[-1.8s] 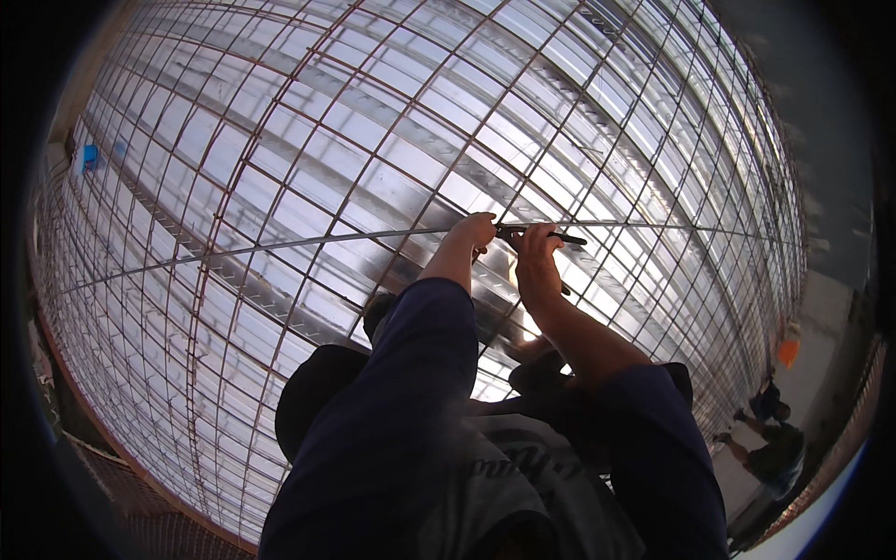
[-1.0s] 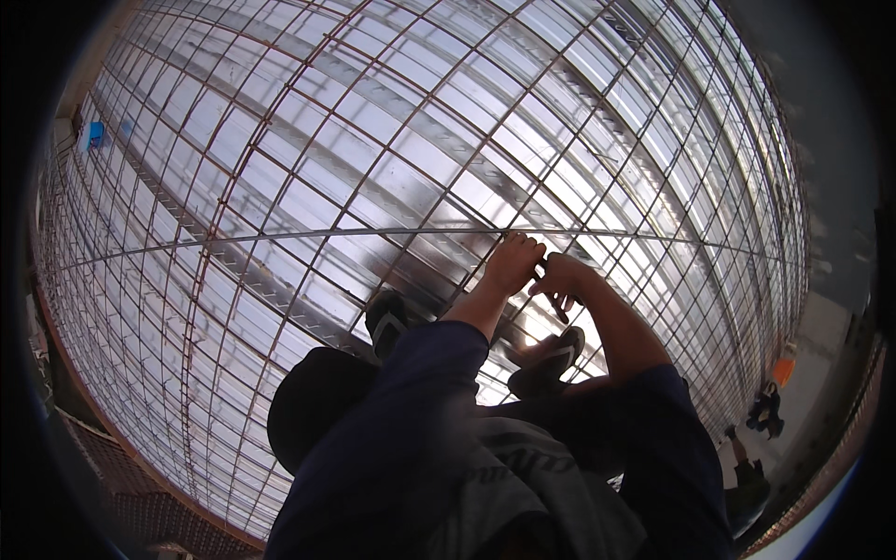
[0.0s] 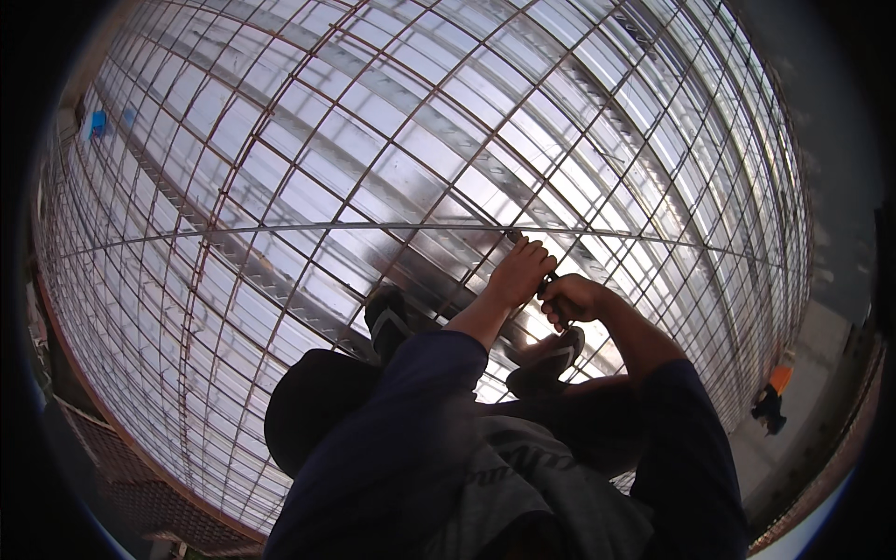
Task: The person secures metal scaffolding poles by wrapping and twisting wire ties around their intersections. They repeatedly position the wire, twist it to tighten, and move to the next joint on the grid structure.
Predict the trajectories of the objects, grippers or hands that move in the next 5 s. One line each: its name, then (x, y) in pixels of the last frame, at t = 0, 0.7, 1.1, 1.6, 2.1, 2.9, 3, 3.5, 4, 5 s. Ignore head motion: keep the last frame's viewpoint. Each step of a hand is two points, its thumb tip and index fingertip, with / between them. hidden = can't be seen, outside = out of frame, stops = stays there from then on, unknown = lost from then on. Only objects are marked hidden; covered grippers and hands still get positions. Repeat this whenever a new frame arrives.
dark metal pliers: (543, 277) (546, 281) (552, 275) (545, 279) (547, 278) (543, 264) (540, 264) (537, 275) (529, 269) (509, 292)
thin tie wire: hidden hidden hidden hidden hidden hidden hidden hidden (521, 163) (479, 77)
left hand: (545, 273)/(548, 263) (546, 286)/(553, 266) (547, 274)/(557, 263) (539, 281)/(547, 265) (544, 274)/(550, 264) (542, 270)/(550, 264) (536, 268)/(548, 259) (488, 197)/(480, 187) (525, 148)/(520, 151) (487, 57)/(489, 65)
right hand: (545, 304)/(546, 305) (546, 312)/(548, 312) (554, 307)/(570, 294) (545, 316)/(563, 313) (556, 294)/(543, 307) (554, 292)/(565, 287) (557, 290)/(559, 288) (576, 304)/(549, 283) (541, 292)/(540, 277) (521, 308)/(530, 299)

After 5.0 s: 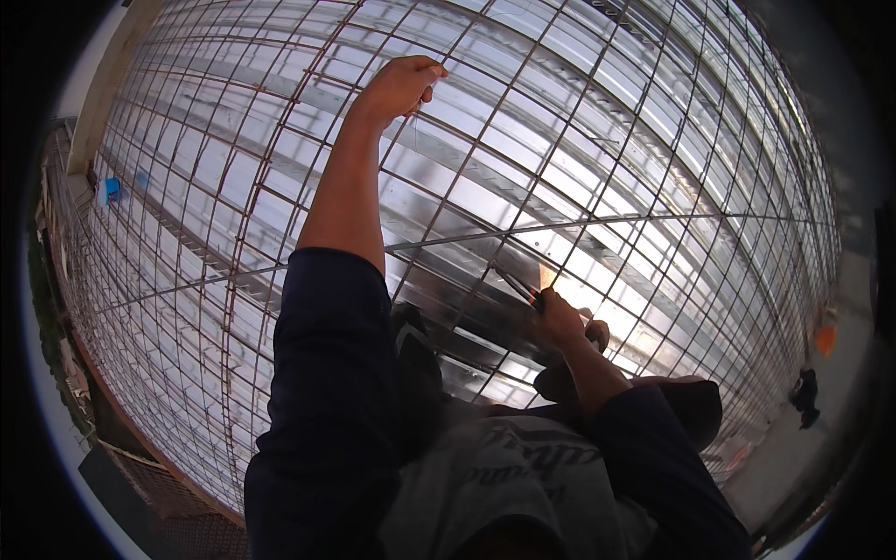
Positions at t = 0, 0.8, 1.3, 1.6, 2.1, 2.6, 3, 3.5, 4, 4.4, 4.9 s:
dark metal pliers: (529, 293) (574, 203) stops
thin tie wire: (438, 90) (444, 90) (565, 51) (678, 146) hidden hidden hidden hidden hidden hidden hidden
left hand: (440, 70)/(447, 75) (423, 65)/(422, 72) (375, 45)/(376, 60) (271, 117)/(279, 128) (145, 504)/(159, 479) unknown
right hand: (536, 307)/(545, 297) (573, 156)/(612, 122) (701, 103)/(689, 104) (822, 251)/(816, 249) (783, 505)/(777, 507) (842, 444)/(837, 438) unknown

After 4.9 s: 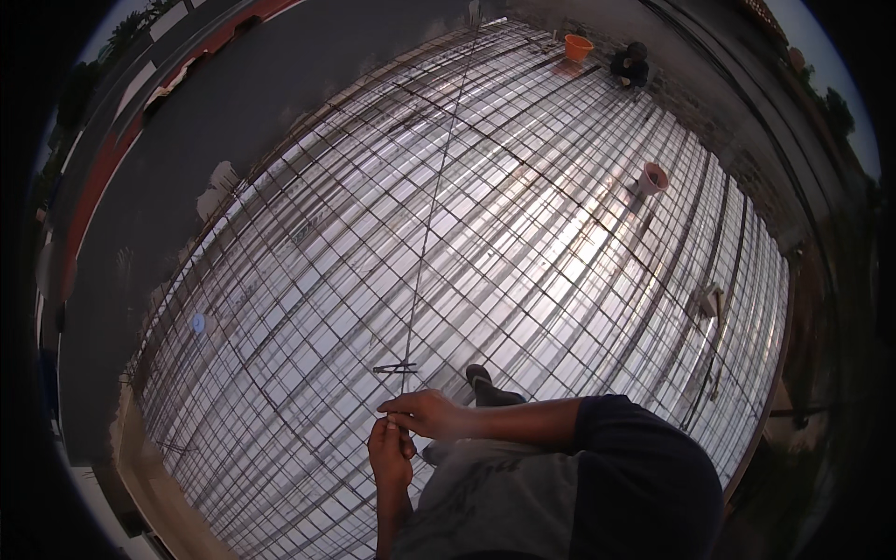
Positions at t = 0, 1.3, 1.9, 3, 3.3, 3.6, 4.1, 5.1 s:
thin tie wire: (388, 416) outside outside outside outside outside outside hidden
left hand: (390, 422)/(399, 420) outside outside outside outside unknown
right hand: (393, 419)/(383, 406) (409, 540)/(417, 538) outside outside outside outside outside outside

